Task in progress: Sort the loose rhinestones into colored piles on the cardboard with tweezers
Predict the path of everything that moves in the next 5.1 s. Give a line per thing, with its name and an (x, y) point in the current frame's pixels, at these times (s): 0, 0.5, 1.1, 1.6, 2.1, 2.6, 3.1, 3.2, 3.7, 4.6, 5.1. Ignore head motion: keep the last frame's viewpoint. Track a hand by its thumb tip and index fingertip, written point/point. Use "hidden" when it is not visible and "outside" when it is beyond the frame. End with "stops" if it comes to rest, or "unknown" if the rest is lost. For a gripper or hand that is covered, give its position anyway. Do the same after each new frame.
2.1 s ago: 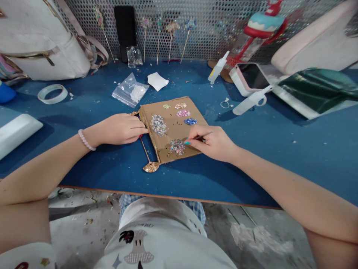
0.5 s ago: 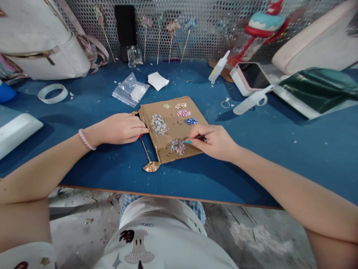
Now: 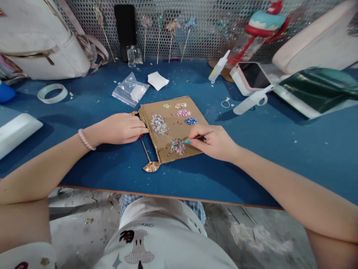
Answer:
metal tweezers: (198, 137) (198, 137) (198, 137) (200, 135) (212, 116) (213, 112) (198, 136) (195, 141) (196, 140) (196, 139) (198, 138)
right hand: (184, 138)/(193, 145) (184, 139)/(193, 145) (185, 138)/(193, 145) (186, 137)/(194, 143) (197, 117)/(204, 123) (198, 112)/(207, 118) (183, 139)/(189, 142) (179, 143)/(186, 148) (180, 141)/(190, 147) (182, 141)/(191, 146) (184, 140)/(193, 145)

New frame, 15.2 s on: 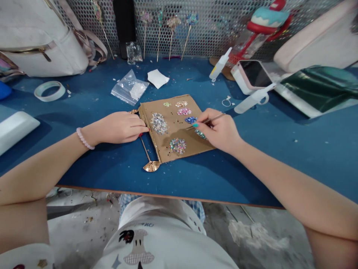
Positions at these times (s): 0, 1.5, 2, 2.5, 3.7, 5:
metal tweezers: (205, 122) (196, 136) (196, 136) (196, 136) (195, 137) (213, 110)
right hand: (190, 123)/(196, 129) (180, 139)/(188, 144) (181, 138)/(188, 144) (181, 138)/(188, 143) (180, 139)/(188, 145) (197, 110)/(206, 116)

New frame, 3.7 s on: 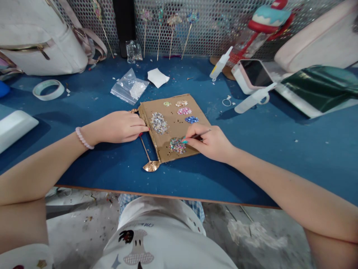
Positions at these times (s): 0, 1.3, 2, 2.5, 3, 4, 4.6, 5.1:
metal tweezers: (195, 137) (214, 109) (199, 135) (198, 136) (198, 136) (212, 113) (193, 143) (193, 144)
right hand: (181, 139)/(188, 145) (197, 109)/(207, 115) (183, 136)/(192, 142) (182, 138)/(191, 144) (183, 138)/(191, 145) (198, 114)/(204, 118) (179, 144)/(187, 151) (178, 145)/(186, 152)

